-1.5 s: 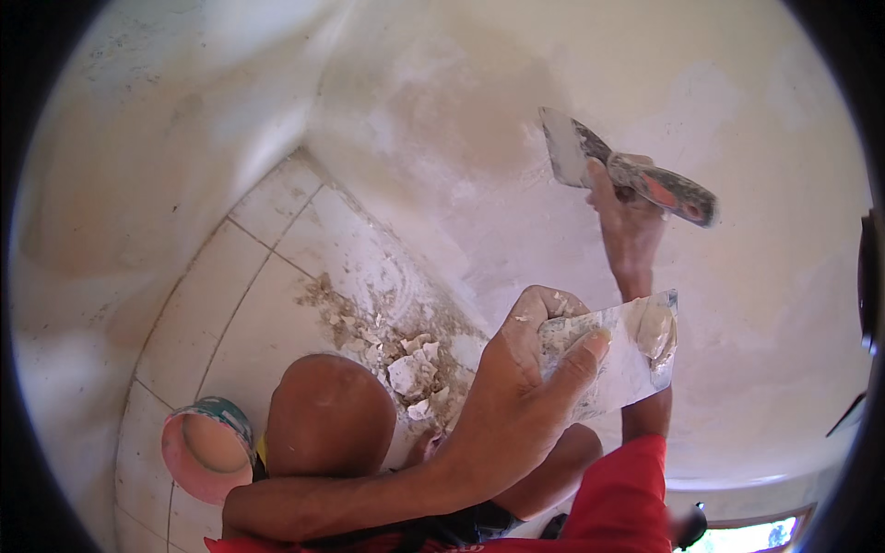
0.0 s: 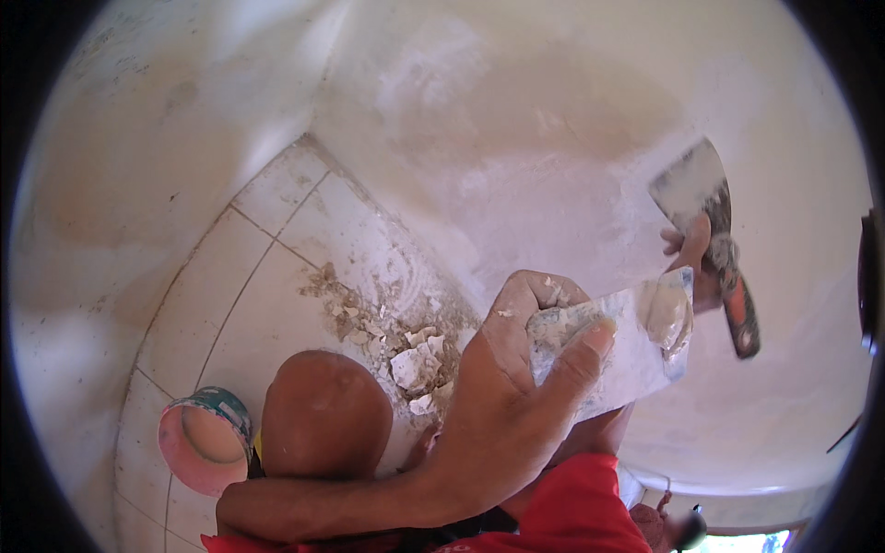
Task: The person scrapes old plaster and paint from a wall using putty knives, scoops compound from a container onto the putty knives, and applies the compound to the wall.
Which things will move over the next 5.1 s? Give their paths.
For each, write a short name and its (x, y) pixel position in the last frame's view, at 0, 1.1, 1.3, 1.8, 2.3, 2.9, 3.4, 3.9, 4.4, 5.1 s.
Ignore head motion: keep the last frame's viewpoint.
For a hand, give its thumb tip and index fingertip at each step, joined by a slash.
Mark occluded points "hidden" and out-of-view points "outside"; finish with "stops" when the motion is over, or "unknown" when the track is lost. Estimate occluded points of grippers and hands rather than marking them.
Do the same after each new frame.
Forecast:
putty knife with black and orange handle: (716, 242) (711, 195) (611, 89) (658, 54) (508, 104) (546, 150) (639, 227) (525, 260) (516, 311) (444, 348)
flat rectangular metal scraper: (615, 343) (599, 326) (615, 330) (604, 339) (527, 263) (418, 224) (435, 231) (411, 204) (280, 257) (144, 423)
left hand: (611, 328)/(582, 309) (601, 318)/(573, 299) (600, 315)/(585, 305) (593, 325)/(576, 312) (462, 267)/(449, 215) (325, 240)/(358, 171) (370, 256)/(367, 181) (372, 276)/(342, 170) (211, 277)/(219, 226) (121, 437)/(127, 414)
right hand: (687, 197)/(685, 206) (682, 166)/(676, 170) (602, 93)/(609, 110) (642, 60)/(662, 74) (496, 114)/(514, 95) (536, 138)/(550, 141) (627, 216)/(624, 225) (504, 255)/(502, 249) (511, 318)/(499, 302) (475, 335)/(436, 319)

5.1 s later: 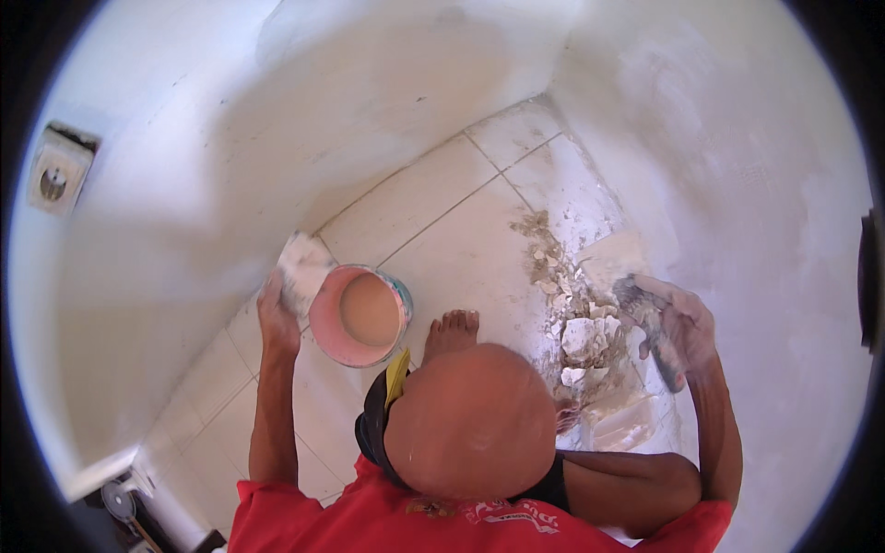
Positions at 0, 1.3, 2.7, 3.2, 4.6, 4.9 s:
putty knife with black and orange handle: (636, 301) (544, 274) (568, 535) (635, 503) (626, 302) (611, 278)
flat rectangular metal scraper: (306, 272) (415, 206) (571, 469) (592, 309) (585, 235) (585, 221)
small teal bucket with pink interior: (361, 315) (482, 252) (549, 489) (556, 495) stops
left hand: (274, 273)/(292, 259) (398, 190)/(426, 191) (582, 444)/(580, 454) (584, 292)/(583, 285) (584, 215)/(590, 215) (581, 200)/(588, 195)
right hand: (668, 296)/(637, 274) (517, 283)/(526, 273) (561, 522)/(562, 524) (626, 502)/(629, 497) (606, 316)/(631, 297) (599, 298)/(621, 271)

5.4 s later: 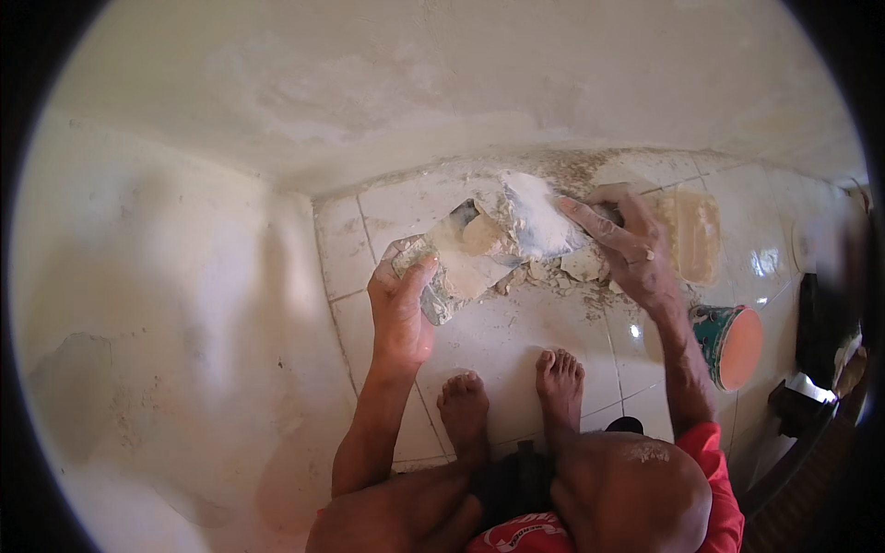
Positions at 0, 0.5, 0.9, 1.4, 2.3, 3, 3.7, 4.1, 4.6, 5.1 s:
putty knife with black and orange handle: (578, 221) (604, 230) (625, 218) (614, 144) (576, 157) (631, 149) (642, 141) (632, 144) (637, 160) (599, 128)
flat rectangular metal scraper: (460, 257) (428, 260) (358, 266) (171, 422) (145, 420) (139, 417) (143, 412) (145, 421) (148, 376) (157, 377)
left hand: (430, 254)/(428, 234) (404, 261)/(396, 243) (332, 284)/(332, 258) (159, 429)/(165, 360) (198, 477)/(176, 422) (178, 499)/(176, 434) (176, 482)/(184, 457) (182, 493)/(191, 449) (176, 453)/(181, 415) (174, 446)/(184, 418)
right hand: (599, 227)/(573, 202) (612, 256)/(588, 221) (634, 216)/(619, 216) (619, 139)/(610, 135) (576, 150)/(589, 131) (632, 137)/(616, 132) (649, 137)/(639, 130) (626, 133)/(633, 128) (647, 146)/(628, 144) (606, 126)/(590, 116)

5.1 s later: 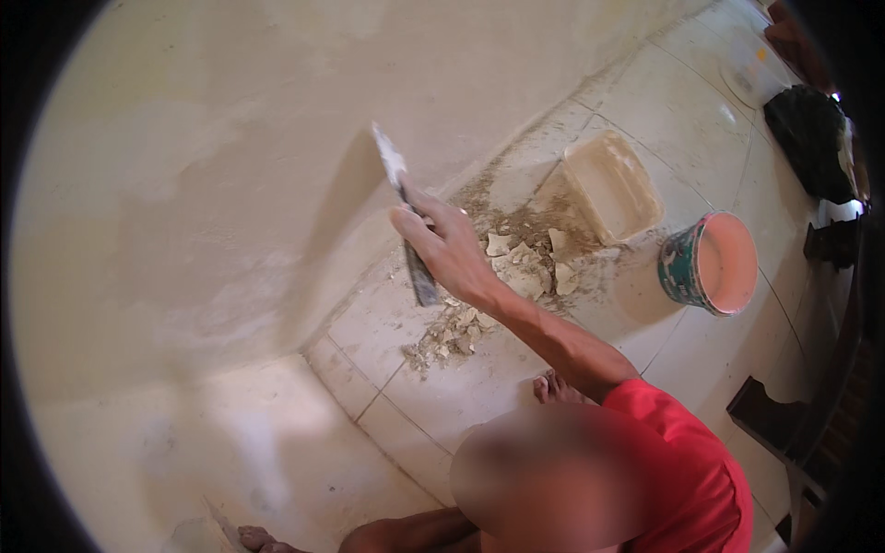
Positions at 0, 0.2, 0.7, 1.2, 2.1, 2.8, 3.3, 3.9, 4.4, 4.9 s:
putty knife with black and orange handle: (407, 207) (478, 154) (506, 151) (394, 220) (465, 140) (456, 151) (468, 179) (409, 251) (343, 292) (375, 244)
flat rectangular metal scraper: (225, 527) (224, 534) (223, 530) (230, 532) (222, 535) (220, 534) (225, 549) outside outside outside
left hand: outside/(244, 541) outside/(256, 547) outside/(245, 542) outside/(247, 540) outside/(246, 549) outside/(244, 551) outside outside outside outside
right hand: (401, 209)/(400, 196) (468, 162)/(498, 133) (504, 136)/(493, 141) (393, 215)/(398, 188) (452, 151)/(475, 130) (450, 147)/(446, 137) (466, 178)/(454, 173) (398, 250)/(416, 219) (336, 310)/(359, 272) (368, 240)/(361, 248)

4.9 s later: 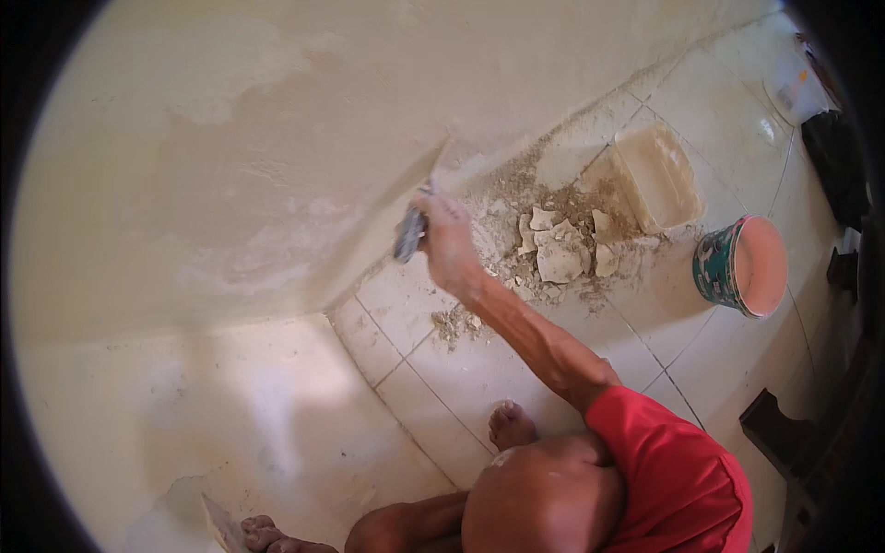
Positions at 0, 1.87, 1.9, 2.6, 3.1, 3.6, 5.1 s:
putty knife with black and orange handle: (423, 200) (470, 280) (468, 284) (440, 317) (441, 270) (318, 304) (342, 245)
flat rectangular metal scraper: (224, 525) (320, 349) (325, 342) (342, 337) (286, 434) (487, 387) (518, 402)
left hand: (248, 538)/(250, 542) (303, 379)/(292, 365) (311, 365)/(301, 350) (337, 356)/(325, 342) (282, 472)/(274, 447) (470, 396)/(473, 386) (501, 407)/(508, 392)
right hand: (417, 196)/(409, 204) (487, 293)/(475, 305) (491, 292)/(479, 307) (477, 337)/(434, 316) (462, 271)/(456, 289) (344, 349)/(311, 277) (353, 257)/(318, 234)

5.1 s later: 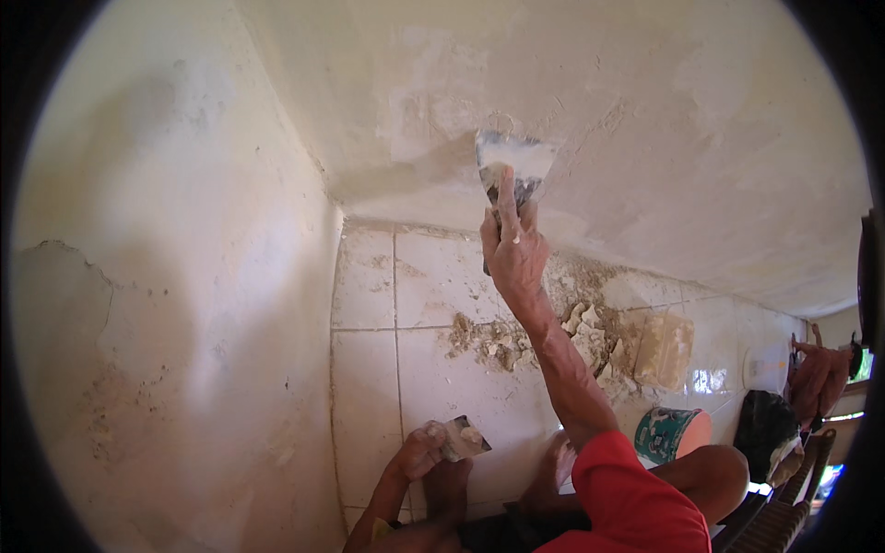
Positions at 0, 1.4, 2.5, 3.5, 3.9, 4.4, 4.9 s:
putty knife with black and orange handle: (507, 198) (546, 265) (502, 236) (587, 132) (584, 199) (503, 193) (516, 222)
flat rectangular metal scraper: (458, 440) (421, 340) (479, 434) (482, 431) (481, 432) (483, 432) (467, 410)
left hand: (440, 435)/(449, 425) (400, 353)/(401, 344) (470, 433)/(470, 424) (472, 429)/(471, 423) (473, 431)/(473, 424) (473, 431)/(472, 422) (452, 413)/(454, 407)
right hand: (491, 213)/(511, 170) (560, 292)/(529, 294) (499, 259)/(496, 215) (619, 169)/(579, 131) (588, 232)/(578, 168) (489, 216)/(508, 168) (514, 244)/(520, 207)

